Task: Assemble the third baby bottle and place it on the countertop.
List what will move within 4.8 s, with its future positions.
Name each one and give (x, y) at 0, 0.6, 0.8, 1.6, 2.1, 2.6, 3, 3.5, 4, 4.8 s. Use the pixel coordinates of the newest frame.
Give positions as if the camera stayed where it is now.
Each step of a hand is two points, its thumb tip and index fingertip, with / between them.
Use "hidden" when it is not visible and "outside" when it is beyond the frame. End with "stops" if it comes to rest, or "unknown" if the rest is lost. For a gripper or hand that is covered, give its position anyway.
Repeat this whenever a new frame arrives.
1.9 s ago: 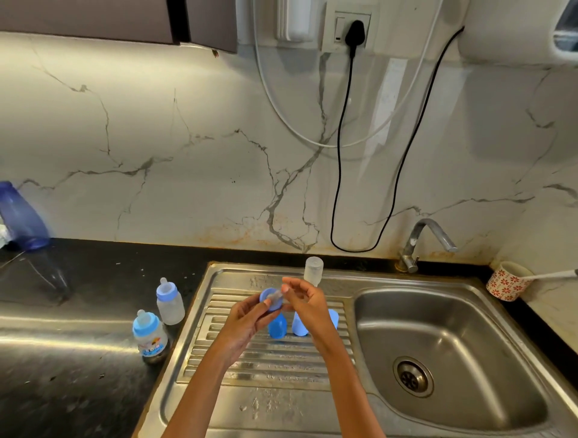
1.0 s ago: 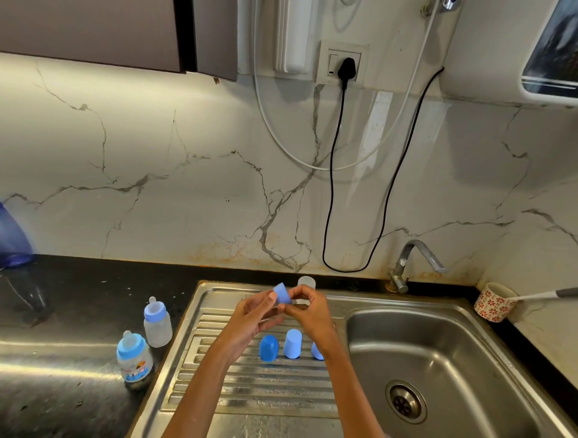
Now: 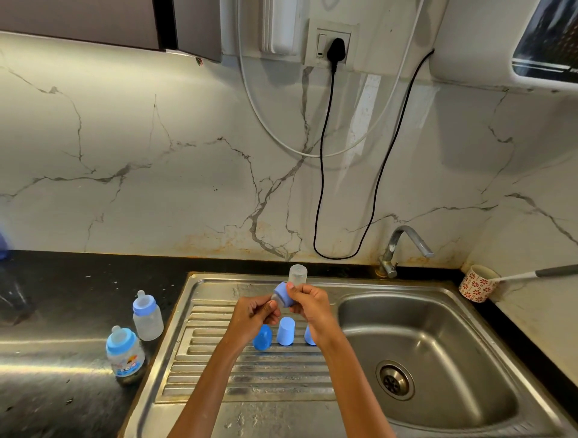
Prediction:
blue bottle collar with clear nipple: (284, 294) (278, 296) (275, 306) (233, 304) (230, 301) (265, 307) (263, 317) (292, 297) (299, 281) (219, 336)
clear baby bottle body: (297, 275) (297, 275) (297, 275) (297, 268) (295, 260) (376, 307) (299, 312) (314, 330) (339, 320) (267, 367)
left hand: (275, 302)/(283, 308) (274, 298)/(281, 296) (272, 310)/(278, 298) (235, 303)/(239, 300) (227, 293)/(235, 297) (263, 297)/(267, 300) (259, 301)/(257, 297) (293, 290)/(292, 284) (300, 281)/(298, 278) (242, 315)/(234, 323)
right hand: (288, 286)/(284, 292) (280, 310)/(281, 295) (285, 302)/(284, 296) (286, 280)/(296, 263) (298, 265)/(305, 251) (377, 313)/(394, 308) (286, 330)/(300, 304) (294, 326)/(292, 322) (317, 313)/(316, 299) (246, 349)/(251, 338)

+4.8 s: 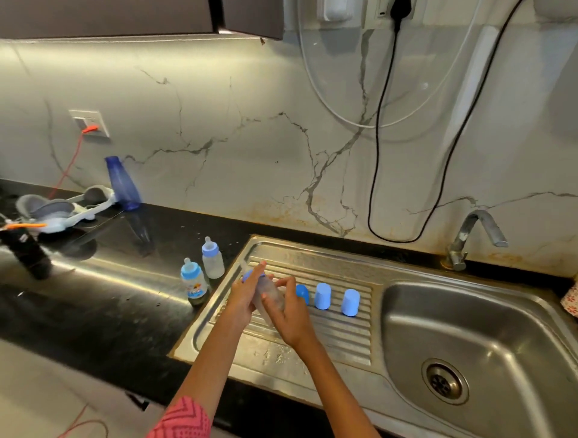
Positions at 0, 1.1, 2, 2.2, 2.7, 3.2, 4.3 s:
blue bottle collar with clear nipple: (249, 277) (218, 285) (176, 287) (152, 278) (165, 277) (165, 278) (159, 276)
clear baby bottle body: (266, 297) (211, 312) (158, 301) (140, 294) (161, 288) stops
dark blue domed cap: (303, 294) (279, 278) (189, 278) (207, 239) (211, 244) (211, 246) (191, 268)
left hand: (268, 263)/(266, 272) (227, 299)/(220, 295) (177, 303)/(180, 288) (163, 293)/(154, 281) (172, 293)/(166, 275) (173, 293)/(166, 274) (198, 284)/(189, 280)
right hand: (263, 288)/(273, 284) (272, 268)/(279, 261) (180, 272)/(185, 270) (199, 241)/(206, 232) (205, 246)/(205, 233) (205, 249)/(205, 238) (185, 270)/(184, 260)

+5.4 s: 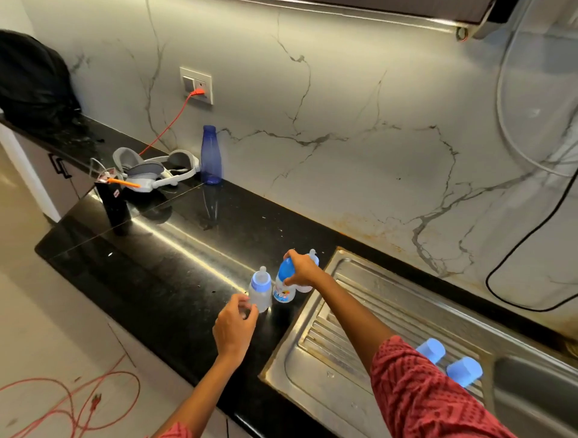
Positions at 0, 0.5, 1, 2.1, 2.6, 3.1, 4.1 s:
blue bottle collar with clear nipple: (261, 281) (260, 281) (271, 294) (265, 300) hidden hidden hidden
clear baby bottle body: (259, 298) (260, 297) (270, 311) (263, 312) (269, 312) (269, 312) (267, 298)
light blue bottle cap: (431, 351) (431, 351) (413, 307) (268, 287) (267, 286) (267, 286) (269, 275)
light blue bottle cap: (464, 371) (464, 371) (464, 371) (464, 371) (464, 371) (417, 294) (310, 252)
left hand: (256, 307)/(248, 299) (275, 301)/(251, 280) (283, 314)/(264, 292) (279, 315)/(262, 298) (284, 333)/(248, 310) (281, 322)/(245, 299) (275, 303)/(260, 281)
right hand: (282, 281)/(286, 258) (335, 280)/(340, 275) (407, 315)/(419, 303) (265, 305)/(268, 267) (439, 337)/(449, 325) (396, 295)/(402, 281) (307, 261)/(303, 243)

